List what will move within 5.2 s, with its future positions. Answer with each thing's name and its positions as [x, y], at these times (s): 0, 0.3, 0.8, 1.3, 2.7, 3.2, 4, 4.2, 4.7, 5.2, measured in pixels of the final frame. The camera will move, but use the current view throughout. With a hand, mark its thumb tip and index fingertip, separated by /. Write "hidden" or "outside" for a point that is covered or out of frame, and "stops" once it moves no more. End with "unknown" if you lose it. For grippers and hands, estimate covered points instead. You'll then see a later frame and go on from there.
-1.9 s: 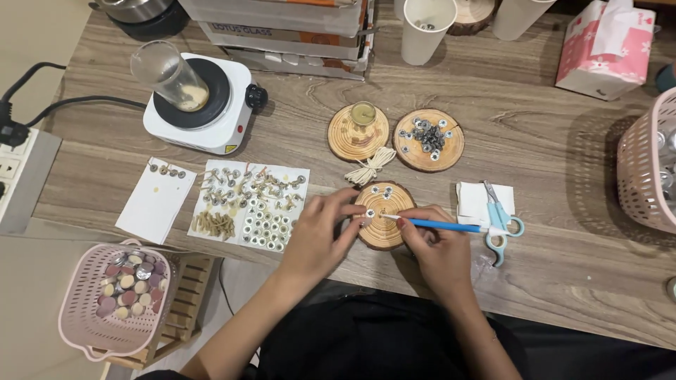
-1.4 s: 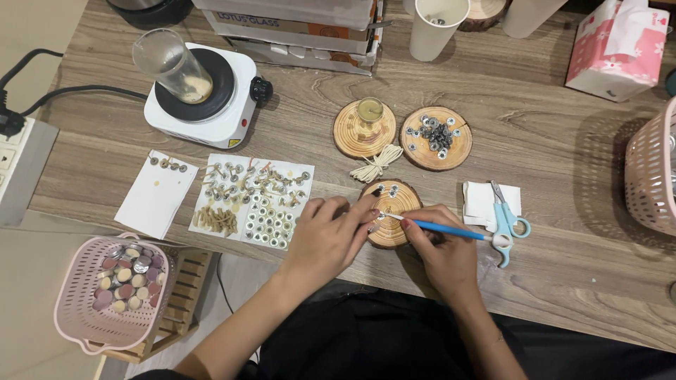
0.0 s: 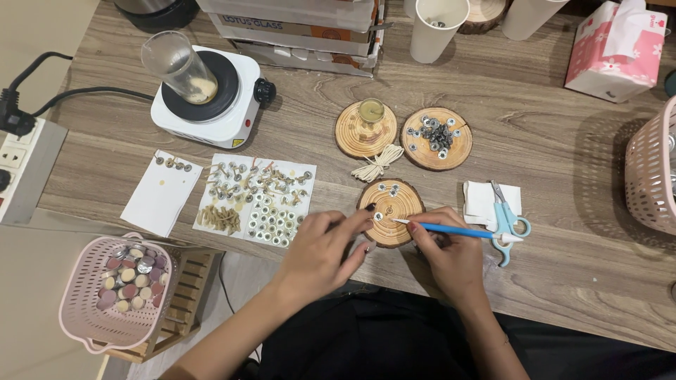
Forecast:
blue double-ended sculpting tool: [454, 230] [453, 229] [452, 228] [452, 228] [454, 226] [450, 226] [457, 230] [453, 241] [460, 237] [448, 255]
left hand: [366, 245]/[364, 208] [368, 228]/[376, 197] [375, 229]/[383, 198] [381, 249]/[385, 211] [376, 249]/[372, 210] [379, 256]/[375, 218] [371, 257]/[374, 219] [376, 264]/[374, 223] [390, 280]/[375, 221] [407, 287]/[373, 220]
right hand: [412, 226]/[409, 220] [412, 225]/[410, 220] [410, 225]/[407, 218] [409, 225]/[408, 222] [413, 222]/[413, 214] [409, 229]/[409, 225] [415, 232]/[414, 223] [420, 238]/[418, 228] [430, 226]/[427, 224] [423, 242]/[420, 239]

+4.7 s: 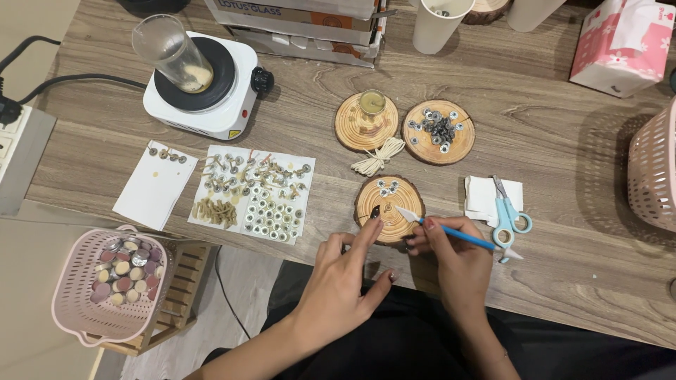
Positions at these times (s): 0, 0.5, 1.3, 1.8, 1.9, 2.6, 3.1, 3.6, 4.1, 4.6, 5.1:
blue double-ended sculpting tool: [461, 234] [448, 253] [439, 254] [278, 43] [210, 11] outside outside outside outside [511, 221] [490, 232]
left hand: [389, 279]/[374, 218] [406, 285]/[372, 217] [404, 282]/[367, 216] [217, 105]/[84, 41] [138, 61]/[14, 9] [113, 33]/[77, 3] [109, 29]/[100, 13] [107, 27]/outside [101, 15]/outside [433, 153]/[440, 141] [455, 149]/[460, 127]
right hand: [430, 223]/[427, 221] [422, 239]/[419, 235] [421, 235]/[408, 240] [228, 34]/[228, 38] [163, 9]/[174, 20] [148, 12]/[169, 23] [144, 10]/[163, 16] [150, 8]/[165, 16] outside/[257, 6] [471, 216]/[471, 212] [446, 227]/[450, 221]

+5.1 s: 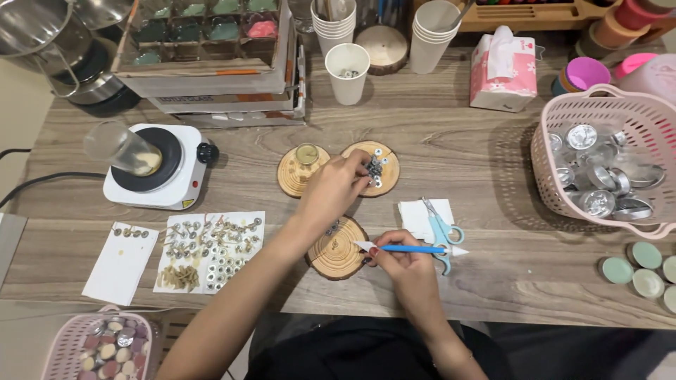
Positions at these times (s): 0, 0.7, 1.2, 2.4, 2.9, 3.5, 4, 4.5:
blue double-ended sculpting tool: [412, 249] [411, 256] [403, 259] [393, 253] [395, 252] [396, 246] [398, 242] [402, 251]
small round metal wick tab: hidden [356, 222] [334, 252] [341, 240] [333, 230] [332, 222] stops
small round metal wick tab: hidden hidden hidden [326, 253] hidden hidden [313, 231] hidden
left hand: [367, 181]/[367, 162] [342, 222]/[344, 202] [322, 259]/[318, 238] [334, 293]/[325, 258] [338, 287]/[320, 247] [329, 283]/[313, 238] [322, 271]/[303, 231] [327, 274]/[315, 234]
right hand: [374, 251]/[377, 245] [375, 255]/[375, 248] [366, 257]/[368, 249] [359, 254]/[359, 246] [361, 249]/[361, 241] [362, 243]/[362, 235] [365, 239]/[363, 232] [368, 246]/[365, 237]

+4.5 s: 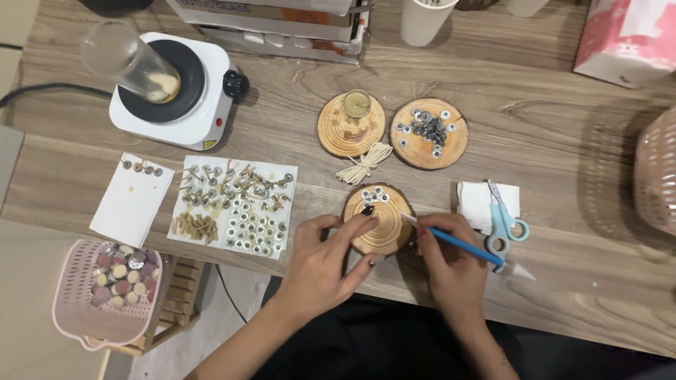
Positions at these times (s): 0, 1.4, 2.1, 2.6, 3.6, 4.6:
blue double-ended sculpting tool: [467, 247] [507, 285] [437, 258] [417, 228] [495, 156] [454, 139]
wood slice coaster with dark bark rim: [378, 220] [378, 220] [395, 210] [411, 212] [422, 194] [422, 194]
wood slice coaster with pile of metal tabs: [429, 133] [440, 141] [429, 114] [340, 265] [353, 230] [356, 214]
left hand: [372, 260]/[367, 215] [442, 192]/[459, 93] [426, 167]/[480, 19] [348, 322]/[353, 211] [365, 237]/[349, 174] [349, 177]/[353, 142]
right hand: [423, 233]/[421, 222] [487, 242]/[479, 227] [399, 257]/[433, 221] [383, 248]/[414, 199] [517, 147]/[520, 127] outside

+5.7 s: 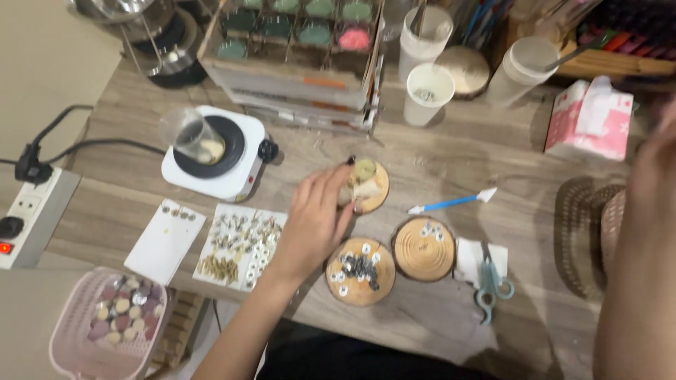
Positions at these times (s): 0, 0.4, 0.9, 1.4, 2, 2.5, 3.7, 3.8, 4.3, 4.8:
black tweezers: hidden [438, 316] [428, 294] [418, 313] [420, 302] [471, 281] [520, 287] [497, 282] [526, 293] [493, 238]
light blue scissors: [489, 279] [489, 279] [489, 279] [489, 279] [489, 279] [489, 279] [489, 279] [488, 283] [510, 285] [488, 313]
folded white tissue: [481, 261] [481, 261] [481, 261] [481, 261] [481, 261] [481, 261] [481, 261] [483, 262] [503, 262] [485, 272]
small round metal wick tab: hidden hidden hidden hidden [370, 290] [420, 255] [427, 247] stops
left hand: [353, 208]/[345, 167] [358, 314]/[344, 259] [366, 319]/[342, 261] [368, 318]/[340, 254] [367, 315]/[345, 260] [369, 315]/[349, 265] [374, 314]/[348, 259] [373, 315]/[348, 260] [374, 313]/[347, 261] [370, 312]/[342, 263]

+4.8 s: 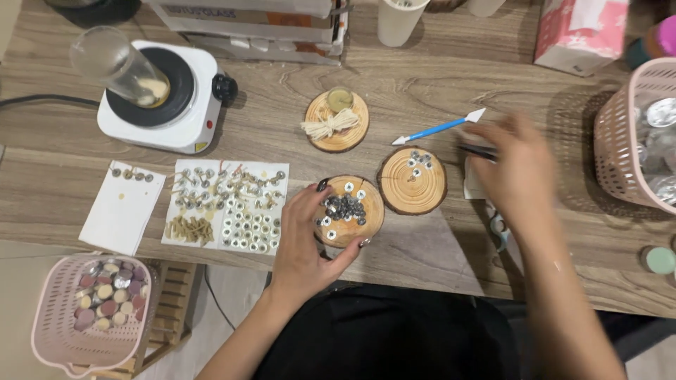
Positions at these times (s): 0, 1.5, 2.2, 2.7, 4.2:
black tweezers: [481, 151] [413, 220] [386, 247] [412, 226] [465, 228]
right hand: [470, 157]/[473, 129] [389, 219]/[391, 210] [362, 239]/[375, 226] [386, 229]/[393, 221] [441, 218]/[445, 219]

